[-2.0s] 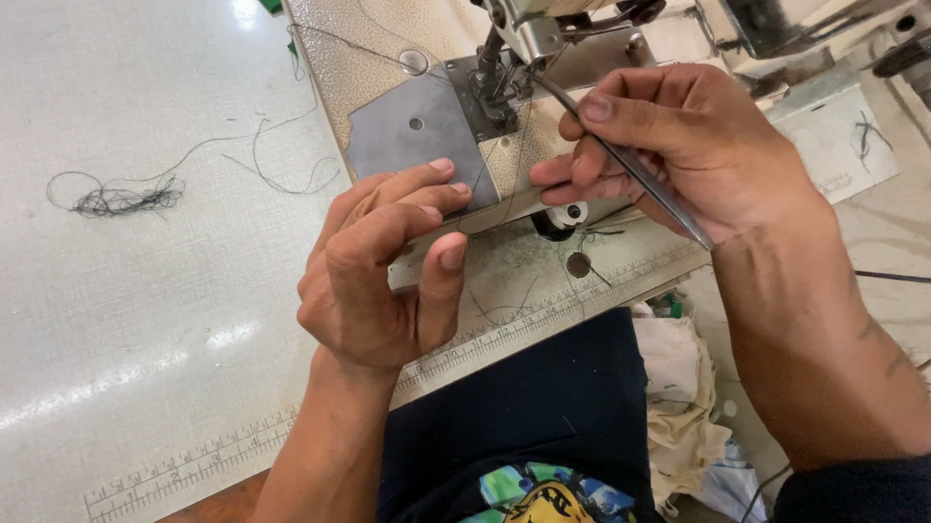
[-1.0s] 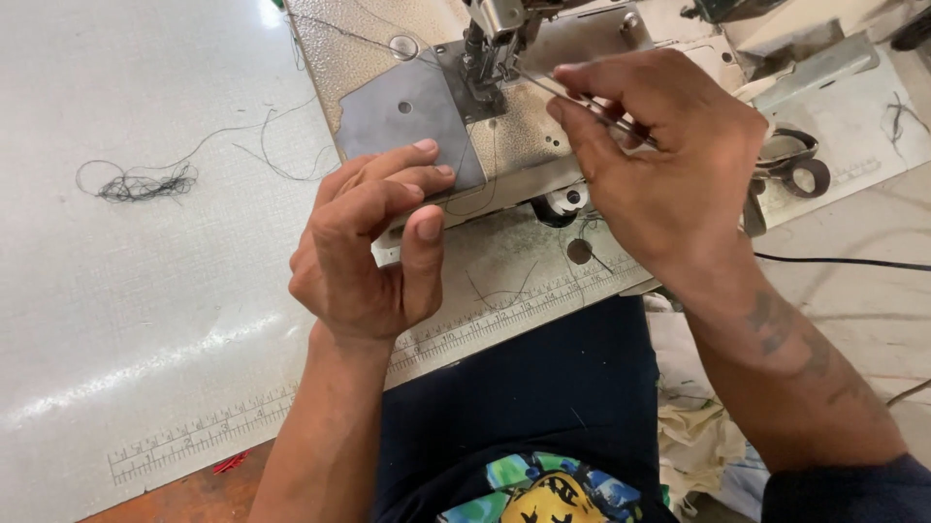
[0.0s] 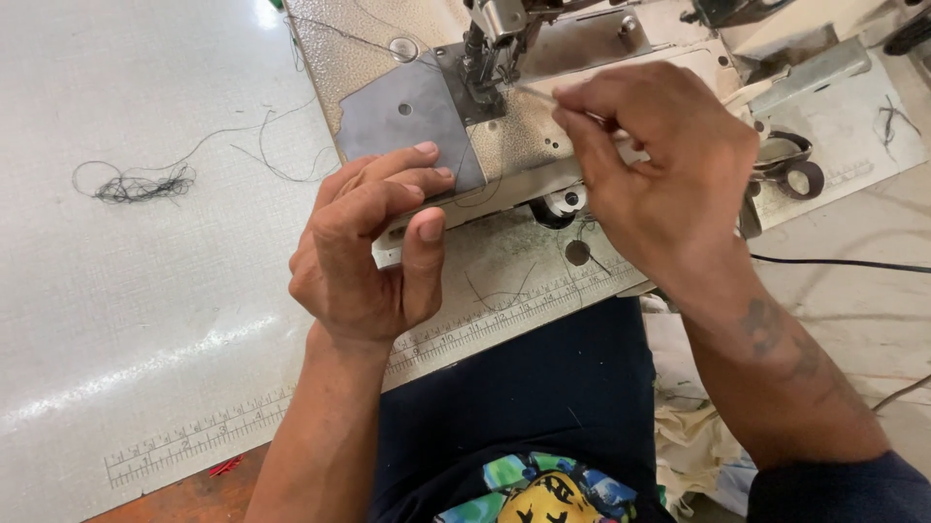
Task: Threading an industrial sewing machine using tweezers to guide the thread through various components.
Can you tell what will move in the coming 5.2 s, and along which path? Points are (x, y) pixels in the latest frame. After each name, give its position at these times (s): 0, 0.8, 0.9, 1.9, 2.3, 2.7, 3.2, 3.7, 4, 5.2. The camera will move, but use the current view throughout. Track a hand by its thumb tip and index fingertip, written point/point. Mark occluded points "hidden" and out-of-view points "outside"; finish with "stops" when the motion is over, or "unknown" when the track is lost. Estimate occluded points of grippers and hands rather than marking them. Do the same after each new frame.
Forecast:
curved metal tweezers: (579, 109) (641, 266) (665, 269) (575, 159) (598, 178) (675, 206) (584, 207) (649, 271) (629, 268) (621, 264)
black sewing thread: (502, 153) (529, 229) (529, 228) (486, 217) (490, 205) (511, 200) (505, 161) (515, 201) stops
left hand: (430, 213)/(406, 206) (553, 303)/(561, 293) (557, 311)/(568, 304) (503, 314)/(517, 312) (510, 314)/(521, 311) (528, 306)/(541, 309) (516, 308)/(530, 311) (562, 291)/(568, 286) (569, 295)/(521, 232) (576, 286)/(529, 285)
right hand: (560, 105)/(562, 106) (619, 284)/(621, 250) (629, 270)/(625, 248) (494, 147)/(546, 52) (534, 165)/(584, 99) (625, 209)/(622, 137) (513, 193)/(535, 98) (617, 278)/(606, 225) (606, 279)/(594, 245) (585, 276)/(580, 264)

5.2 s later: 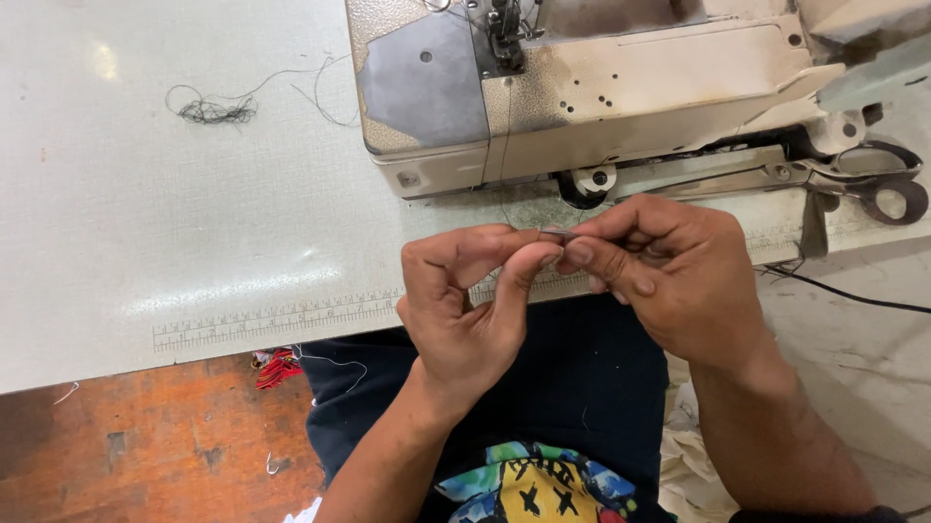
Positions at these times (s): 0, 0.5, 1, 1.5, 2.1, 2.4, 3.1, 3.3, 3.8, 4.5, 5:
curved metal tweezers: (611, 247) (645, 109) (653, 102) (651, 102) (648, 100) (648, 100) (644, 100) (644, 100) (641, 100) (642, 94) (538, 260)
black sewing thread: (505, 160) (549, 139) (562, 135) (564, 137) (563, 136) (561, 135) (559, 132) (558, 131) (557, 131) (557, 127) (550, 121)
left hand: (547, 254)/(493, 241) (509, 149)/(471, 86) (502, 145)/(463, 90) (495, 139)/(462, 89) (498, 140)/(463, 91) (499, 140)/(462, 91) (496, 142)/(460, 91) (496, 141)/(460, 94) (494, 144)/(460, 96) (500, 141)/(463, 94) (503, 292)/(496, 238)
right hand: (571, 252)/(571, 241) (575, 64)/(573, 91) (578, 57)/(576, 94) (571, 57)/(570, 93) (569, 57)/(564, 84) (568, 57)/(565, 86) (567, 57)/(570, 94) (568, 57)/(566, 90) (559, 59)/(559, 87) (565, 49)/(561, 85) (525, 305)/(538, 254)

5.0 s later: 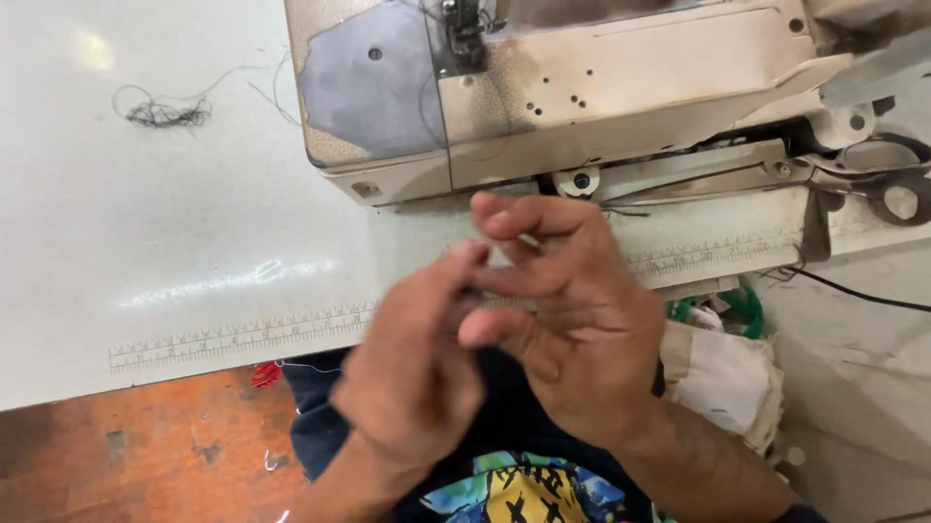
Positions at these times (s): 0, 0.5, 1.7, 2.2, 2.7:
curved metal tweezers: (498, 279) (320, 61) (317, 49) hidden hidden
black sewing thread: (503, 123) (492, 131) (410, 103) hidden hidden
left hand: (461, 312)/(452, 254) (361, 32)/(382, 45) (341, 26)/(355, 39) unknown
right hand: (481, 331)/(495, 274) (511, 255)/(504, 224) (510, 259)/(504, 232) stops

